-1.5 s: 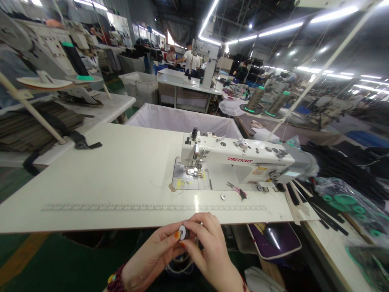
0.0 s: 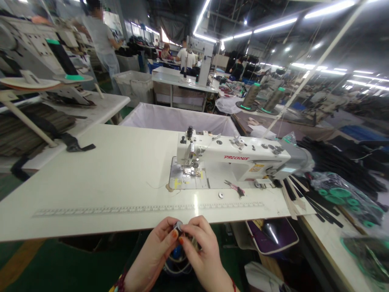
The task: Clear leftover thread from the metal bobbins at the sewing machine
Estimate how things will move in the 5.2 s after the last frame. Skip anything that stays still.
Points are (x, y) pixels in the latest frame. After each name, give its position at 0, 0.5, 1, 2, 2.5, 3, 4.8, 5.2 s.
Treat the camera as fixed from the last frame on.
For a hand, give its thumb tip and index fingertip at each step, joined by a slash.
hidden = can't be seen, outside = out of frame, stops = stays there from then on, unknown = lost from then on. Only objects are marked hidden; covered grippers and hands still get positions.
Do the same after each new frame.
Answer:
silver metal bobbin: (179, 226) (181, 224) (185, 233) (209, 197) (205, 195) stops
dark metal bobbin case: (178, 230) (181, 227) (183, 234) (165, 201) stops
navy zippered tool pouch: (178, 259) (178, 259) (178, 259) (178, 259) (178, 259) (188, 250) hidden (211, 244)
left hand: (180, 229)/(181, 227) (182, 229)/(180, 222) (184, 236)/(190, 228) (167, 204)/(166, 195) unknown
right hand: (185, 238)/(179, 229) (187, 235)/(183, 224) (187, 232)/(182, 230) (210, 201)/(210, 196) (212, 220)/(209, 213) (214, 258)/(207, 236) (221, 219)/(221, 215) (204, 218)/(202, 215)

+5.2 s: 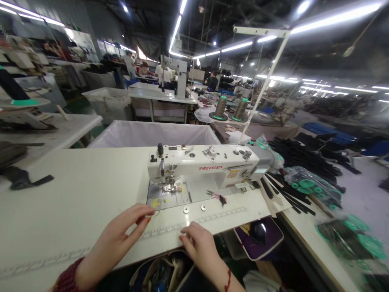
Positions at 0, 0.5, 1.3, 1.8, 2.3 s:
silver metal bobbin: (186, 210) (186, 210) (186, 210) (180, 216) (223, 163)
left hand: (149, 221)/(155, 212) (218, 155)/(221, 154) (205, 185)/(208, 185) (198, 179)/(201, 177) (202, 188)/(203, 188)
right hand: (183, 238)/(181, 235) (221, 202)/(221, 195) (197, 220)/(196, 207) (182, 223)/(182, 218) (222, 171)/(219, 166)

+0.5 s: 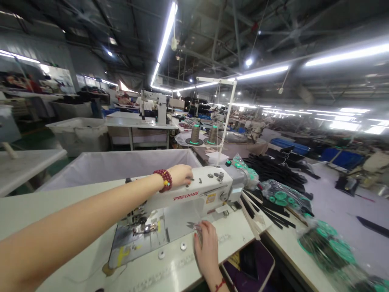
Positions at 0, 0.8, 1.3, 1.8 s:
silver metal bobbin: (162, 255) (162, 255) (153, 262) (194, 189)
left hand: (191, 180)/(194, 178) (174, 217)/(178, 216) (168, 211)/(172, 208) (171, 221)/(174, 220)
right hand: (200, 233)/(199, 223) (173, 263)/(171, 245) (155, 273)/(155, 265) (190, 199)/(187, 193)

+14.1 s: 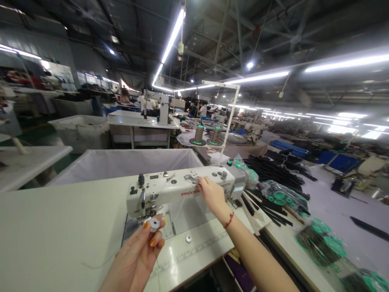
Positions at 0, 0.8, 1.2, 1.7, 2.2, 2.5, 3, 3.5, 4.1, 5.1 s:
silver metal bobbin: (154, 224) (126, 264) (138, 271) (139, 264) (154, 286) (157, 291) outside outside outside hidden
pink thread snips: (198, 186) (181, 242) (194, 257) outside (169, 285) (168, 291) outside (184, 279) (165, 276) (129, 268)
left hand: (151, 222)/(157, 217) (121, 264)/(137, 251) (139, 272)/(147, 259) (140, 266)/(140, 258) outside/(157, 283) outside/(161, 285) outside outside outside unknown
right hand: (199, 185)/(198, 182) (171, 243)/(166, 260) (179, 257)/(168, 272) outside (167, 272)/(160, 280) (167, 271)/(166, 275) outside/(180, 282) (173, 289)/(170, 281) (165, 280)/(171, 277) (118, 278)/(115, 275)

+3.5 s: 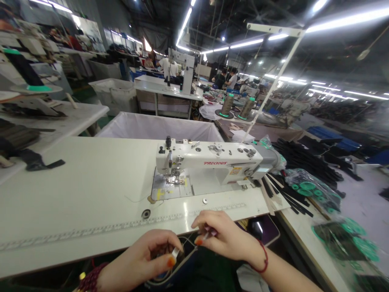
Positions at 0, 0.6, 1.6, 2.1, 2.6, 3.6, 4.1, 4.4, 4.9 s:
silver metal bobbin: (174, 254) (164, 252) outside hidden hidden hidden hidden hidden hidden
pink thread snips: (207, 234) (190, 226) (162, 211) (210, 203) (216, 190) (221, 189) stops
navy zippered tool pouch: (173, 267) (173, 267) (173, 267) (173, 267) (173, 267) (170, 268) (164, 272) (164, 270) (167, 260)
left hand: (179, 258)/(182, 258) (166, 255)/(172, 253) outside unknown
right hand: (198, 239)/(195, 231) (190, 229)/(195, 229) (153, 216)/(150, 214) (205, 209)/(205, 204) (214, 196)/(213, 192) (182, 247)/(181, 247) (184, 263)/(185, 266) (184, 262)/(185, 264) (182, 262)/(186, 261)

